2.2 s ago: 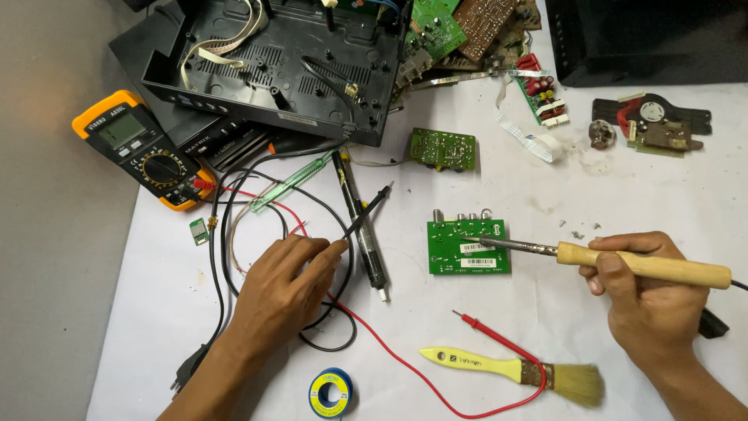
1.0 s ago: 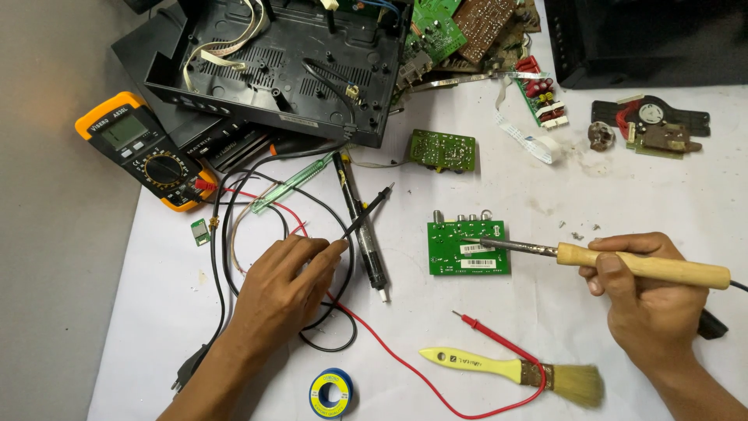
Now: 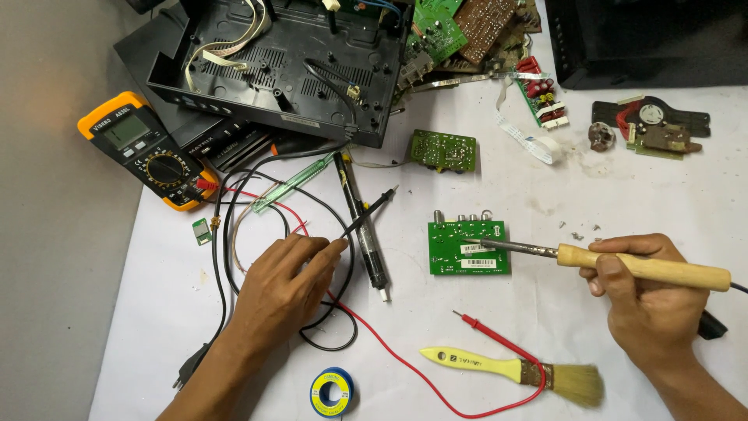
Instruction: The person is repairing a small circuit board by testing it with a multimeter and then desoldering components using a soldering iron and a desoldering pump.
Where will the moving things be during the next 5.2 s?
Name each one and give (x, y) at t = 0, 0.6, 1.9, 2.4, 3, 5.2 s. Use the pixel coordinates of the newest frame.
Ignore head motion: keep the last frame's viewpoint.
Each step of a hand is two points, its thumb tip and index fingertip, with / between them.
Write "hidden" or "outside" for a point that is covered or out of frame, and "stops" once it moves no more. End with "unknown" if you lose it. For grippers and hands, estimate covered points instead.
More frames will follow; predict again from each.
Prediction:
soldering iron with wooden handle: (596, 260) (596, 260) (598, 263) (602, 264) (596, 263) (745, 196)
left hand: (328, 257)/(342, 243) (327, 257)/(342, 244) (329, 256)/(342, 244) (327, 257)/(341, 244) (326, 257)/(341, 245) (285, 184)/(282, 165)
right hand: (610, 250)/(605, 250) (608, 251)/(605, 251) (605, 254)/(607, 252) (612, 254)/(613, 254) (605, 254)/(606, 253) outside

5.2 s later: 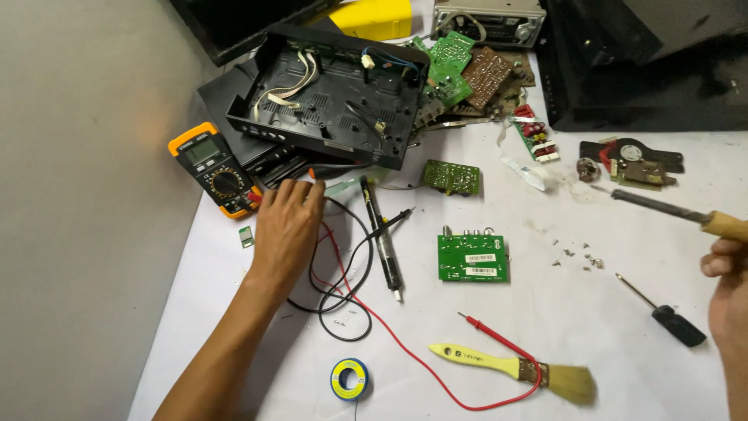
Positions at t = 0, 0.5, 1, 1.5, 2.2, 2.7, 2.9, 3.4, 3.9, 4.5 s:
soldering iron with wooden handle: (718, 223) (677, 239) (675, 245) (672, 244) (663, 248) (648, 251) (642, 251) (621, 254) (622, 256) (614, 266)
translucent green toothbrush: (330, 189) (360, 229) (483, 241) (479, 237) (474, 218) (454, 214) (447, 219) (462, 222) (456, 212) (434, 209)
left hand: (321, 199)/(319, 183) (338, 263)/(345, 220) (413, 287)/(485, 236) (417, 272)/(478, 229) (415, 259)/(470, 213) (404, 259)/(453, 203) (409, 255)/(448, 208) (425, 259)/(458, 214) (422, 246)/(450, 202) (408, 238)/(432, 196)
right hand: outside/(731, 227) (718, 227)/(720, 247) (687, 227)/(684, 254) (686, 228)/(685, 260) (675, 246)/(674, 244) (662, 254)/(659, 244) (650, 260)/(651, 246) (622, 274)/(628, 263) (619, 279)/(631, 268) (618, 283)/(611, 285)

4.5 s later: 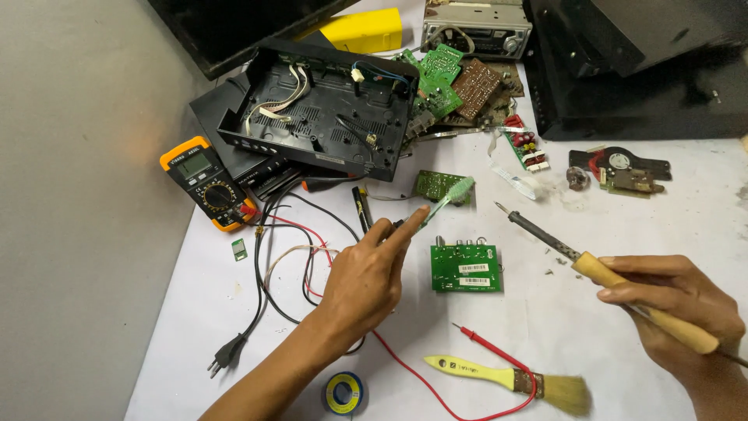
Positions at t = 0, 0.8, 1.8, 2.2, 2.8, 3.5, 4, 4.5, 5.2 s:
soldering iron with wooden handle: (603, 275) (561, 301) (589, 288) (635, 253) (590, 275) (585, 301) (585, 303) (583, 295) (588, 280)
translucent green toothbrush: (425, 220) (436, 226) (426, 222) (418, 217) (311, 232) stops
left hand: (400, 249)/(422, 207) (396, 251)/(434, 216) (381, 263)/(424, 213) (370, 262)/(416, 210) (289, 256)/(306, 221) (406, 276)/(410, 256) (405, 294)/(412, 271) stops
right hand: (608, 292)/(601, 294) (585, 333)/(559, 315) (626, 331)/(589, 314) (648, 276)/(651, 268) (597, 269)/(590, 272) (584, 290)/(590, 292) (594, 291)/(591, 294) (589, 281)/(587, 289) (596, 266)/(598, 276)

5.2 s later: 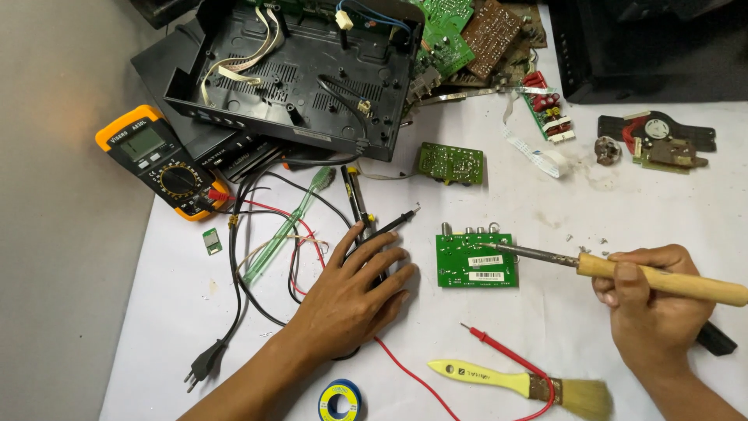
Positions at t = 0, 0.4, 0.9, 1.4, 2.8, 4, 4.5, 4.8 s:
soldering iron with wooden handle: (615, 271) (614, 276) (610, 277) (608, 276) (607, 275) (611, 263) (614, 268) (595, 273)
left hand: (407, 292)/(412, 271) (403, 290)/(425, 265) (437, 321)/(446, 278) stops
right hand: (626, 256)/(627, 267) (623, 263)/(628, 272) (621, 265)/(626, 272) (618, 262)/(623, 270) (622, 263)/(620, 273) (628, 252)/(626, 260) (631, 260)/(628, 263) (612, 266)/(613, 266)

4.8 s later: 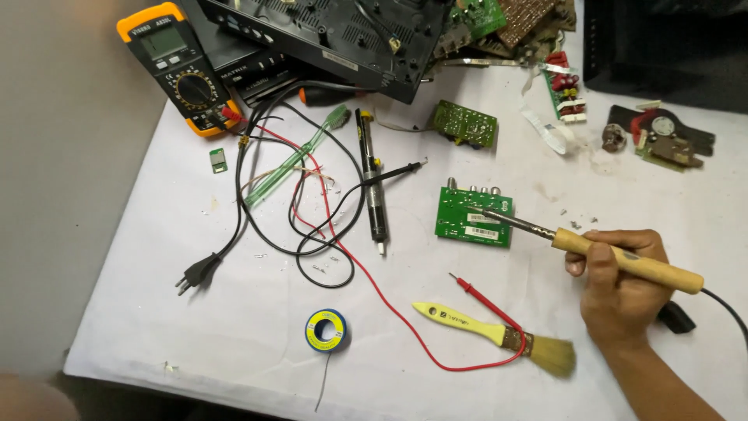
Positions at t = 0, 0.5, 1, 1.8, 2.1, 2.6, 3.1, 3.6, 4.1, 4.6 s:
right hand: (601, 240)/(601, 243) (579, 242)/(585, 242) (577, 243)/(583, 243) (579, 244)/(586, 246) (577, 245)/(585, 246) (580, 244)/(588, 245) (578, 245)/(585, 244) (585, 242)/(591, 246) (580, 243)/(586, 244) (579, 244)/(586, 245)

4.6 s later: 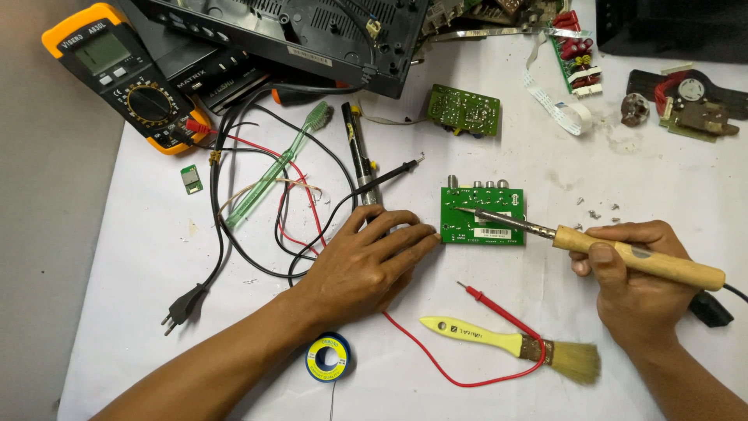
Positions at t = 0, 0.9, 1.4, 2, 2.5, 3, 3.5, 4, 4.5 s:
soldering iron with wooden handle: (589, 246) (617, 241) (596, 237) (587, 242) (582, 244) stops
right hand: (597, 238)/(605, 236) (638, 230)/(629, 235) (625, 234)/(615, 231) (608, 239)/(607, 233) (602, 242)/(600, 232) stops

